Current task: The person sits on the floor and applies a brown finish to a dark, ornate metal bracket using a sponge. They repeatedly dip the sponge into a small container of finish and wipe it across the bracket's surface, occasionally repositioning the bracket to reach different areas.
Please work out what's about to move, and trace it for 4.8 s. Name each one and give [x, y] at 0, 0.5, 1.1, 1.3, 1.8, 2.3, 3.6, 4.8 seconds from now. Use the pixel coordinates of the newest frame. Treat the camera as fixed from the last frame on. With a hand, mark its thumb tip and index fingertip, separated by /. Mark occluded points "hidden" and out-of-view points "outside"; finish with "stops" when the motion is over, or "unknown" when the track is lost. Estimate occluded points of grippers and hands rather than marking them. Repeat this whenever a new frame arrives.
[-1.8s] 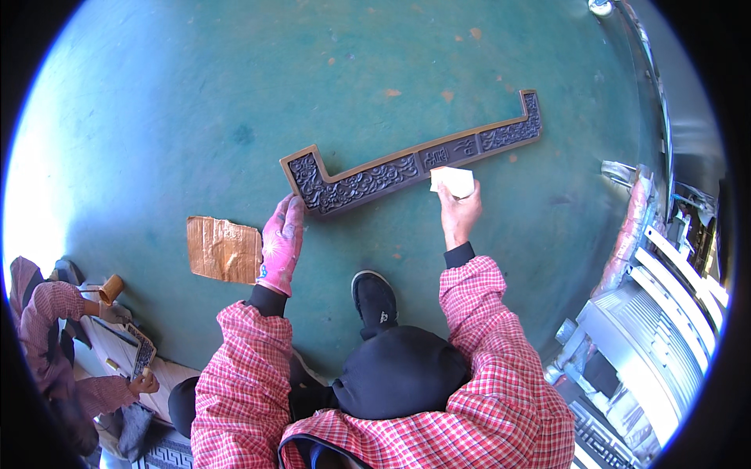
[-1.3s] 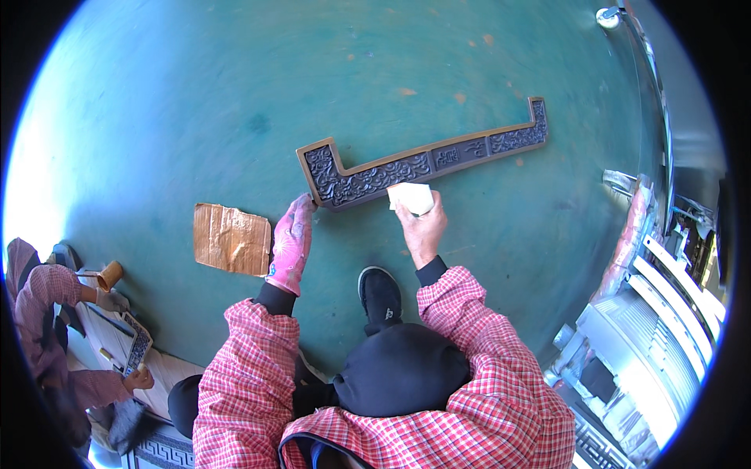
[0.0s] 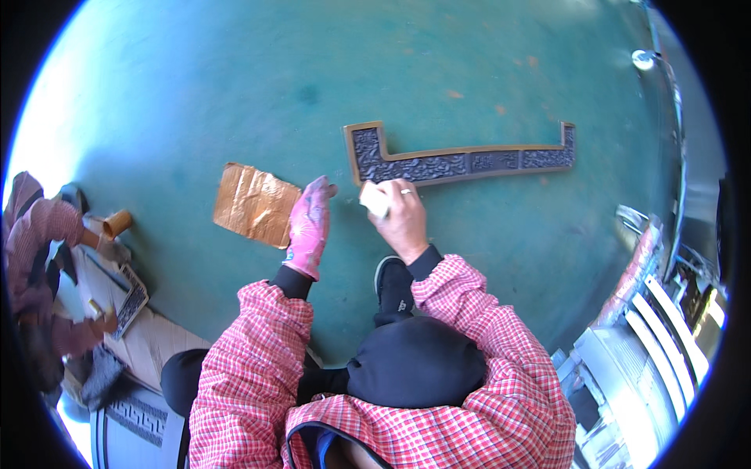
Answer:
white sponge: [374, 199] [406, 207] [536, 192] [418, 179] [241, 271] [276, 253] [283, 251] [287, 199]
small container of brown finish: [117, 223] [117, 223] [123, 212] [123, 208] [209, 247] [229, 229] [238, 221] [186, 229]
thin stirring stick: [94, 211] [94, 211] [100, 202] [104, 193] [152, 289] [194, 265] [209, 260] [195, 234]
left hand: [318, 186]/[324, 179] [239, 215]/[224, 200] [138, 192]/[123, 214] [136, 191]/[121, 204] [238, 244]/[213, 221] [244, 240]/[231, 207] [249, 234]/[237, 200] [215, 226]/[186, 205]
right hand: [375, 207]/[383, 192] [400, 216]/[409, 198] [528, 209]/[542, 180] [388, 222]/[423, 128] [252, 292]/[219, 244] [267, 270]/[268, 230] [273, 270]/[274, 228] [281, 213]/[285, 192]

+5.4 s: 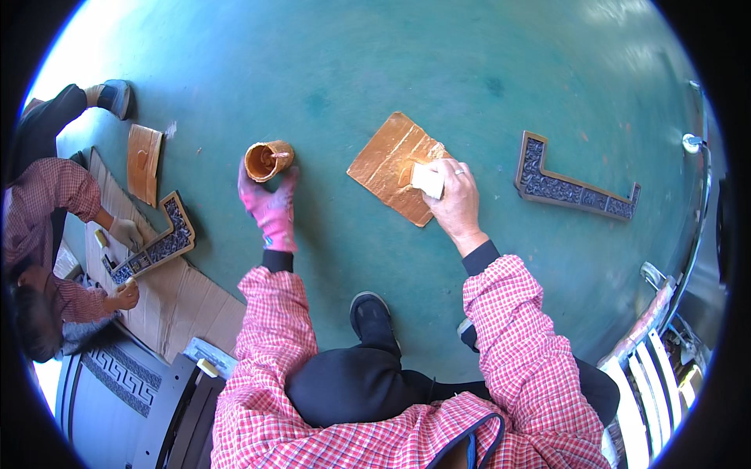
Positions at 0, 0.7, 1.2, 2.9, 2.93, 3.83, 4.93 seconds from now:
white sponge: [427, 179] [435, 176] [598, 179] [600, 203] [600, 202] [595, 205] [589, 204]
left hand: [293, 168]/[254, 154] [393, 195]/[365, 151] [391, 209]/[380, 163] [496, 275]/[503, 249] stops
right hand: [425, 188]/[432, 170] [433, 184]/[438, 168] [591, 193]/[602, 171] [593, 204]/[608, 201] [592, 204]/[607, 201] [588, 207]/[603, 203] [582, 206]/[598, 202]

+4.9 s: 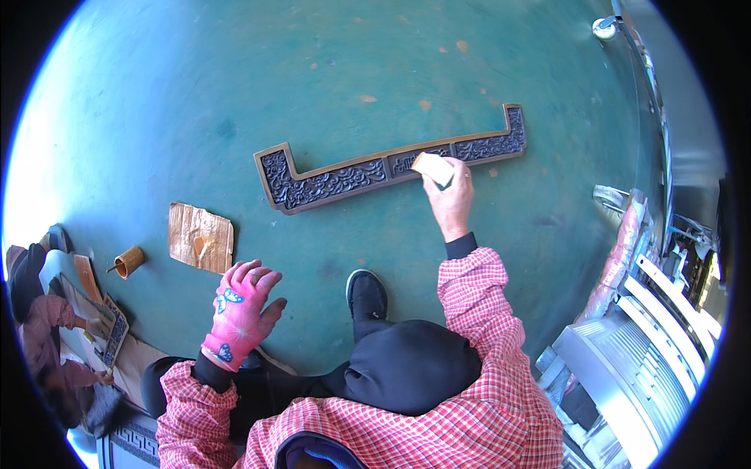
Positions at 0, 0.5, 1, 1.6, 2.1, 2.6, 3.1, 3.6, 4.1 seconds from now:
white sponge: [433, 168] [414, 168] [440, 164] [446, 165] [419, 169] [422, 166] [440, 162] [474, 160] [445, 159]
right hand: [425, 175]/[444, 160] [414, 174]/[427, 159] [426, 172]/[443, 158] [433, 172]/[450, 159] [417, 174]/[435, 159] [414, 174]/[428, 158] [426, 171]/[443, 156] [462, 166]/[482, 153] [440, 166]/[459, 153]

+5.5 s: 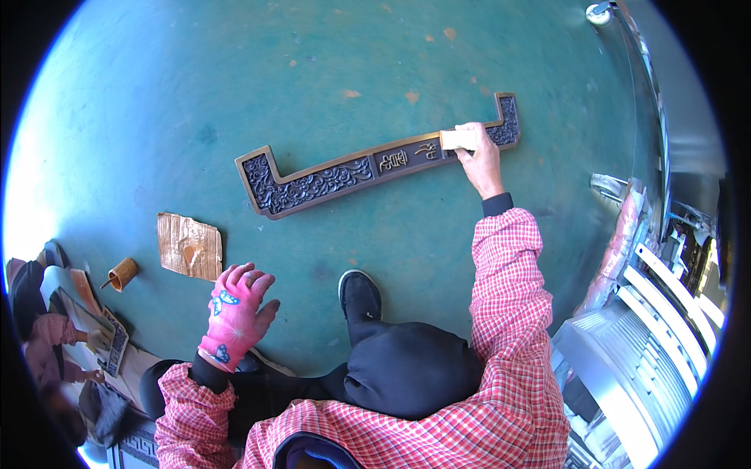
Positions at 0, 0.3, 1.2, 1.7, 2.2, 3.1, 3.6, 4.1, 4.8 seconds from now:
white sponge: [459, 140] [463, 152] [461, 161] [393, 157] [393, 172] [394, 184] [401, 195] [388, 212] [218, 237]
left hand: [272, 307]/[269, 280] [272, 309]/[268, 282] [269, 314]/[265, 289] [221, 392]/[205, 360] [179, 396]/[161, 363] [177, 356]/[165, 325] [175, 338]/[165, 309] [189, 283]/[161, 254] [198, 258]/[176, 246]
right hand: [455, 149]/[463, 130] [460, 158]/[466, 137] [459, 167]/[466, 149] [394, 164]/[395, 141] [395, 177]/[394, 156] [395, 186]/[395, 165] [399, 204]/[407, 182] [388, 222]/[391, 200] [223, 243]/[212, 230]

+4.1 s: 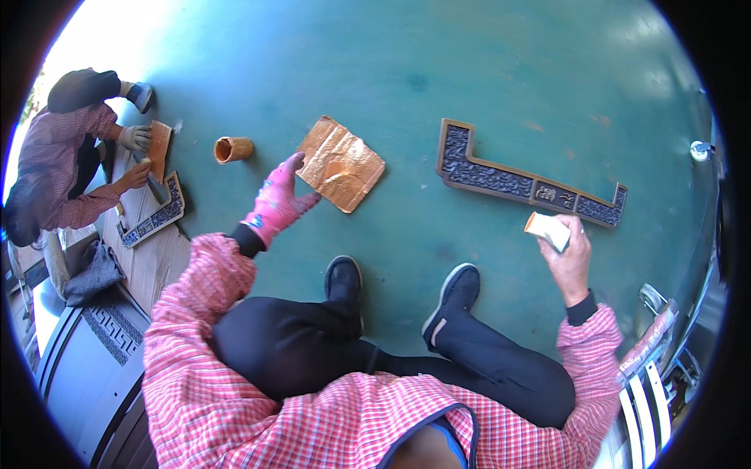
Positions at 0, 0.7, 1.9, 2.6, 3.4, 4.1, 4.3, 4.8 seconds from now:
white sponge: [547, 230] [379, 172] [611, 253] [600, 241] [597, 233] [564, 222] [574, 226] [552, 222]
left hand: [317, 196]/[303, 153] [328, 180]/[309, 157] [367, 151]/[360, 133] [392, 149]/[387, 144] [401, 156]/[392, 151] [412, 164]/[403, 160] [414, 167]/[408, 167] [419, 172]/[413, 176]
right hand: [540, 238]/[556, 222] [376, 180]/[380, 163] [607, 250]/[619, 258] [593, 239]/[606, 243] [589, 230]/[601, 235] [554, 223]/[571, 224] [565, 225]/[581, 227] [549, 221]/[567, 221]

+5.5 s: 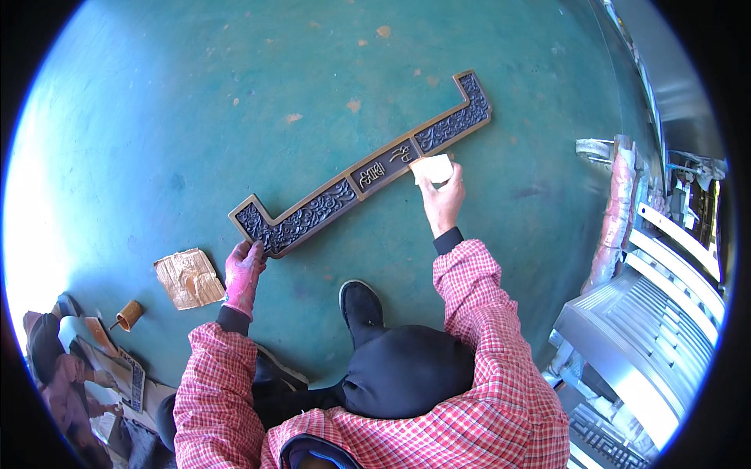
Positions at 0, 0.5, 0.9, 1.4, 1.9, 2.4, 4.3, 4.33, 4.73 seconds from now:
white sponge: [432, 169] [422, 172] [379, 203] [365, 213] [370, 212] [381, 203] [379, 231] [388, 227] [386, 209]
left hand: [258, 241]/[260, 244] [257, 239]/[261, 246] [261, 240]/[265, 243] [259, 237]/[270, 245] [259, 236]/[272, 245] [260, 236]/[275, 246] [222, 292]/[198, 259] [229, 289]/[208, 254] [256, 252]/[244, 213]
right hand: [413, 178]/[434, 166] [403, 182]/[424, 169] [367, 213]/[387, 195] [352, 223]/[371, 205] [354, 224]/[372, 207] [360, 216]/[381, 200] [356, 234]/[380, 223] [374, 228]/[398, 219] [374, 210]/[395, 202]

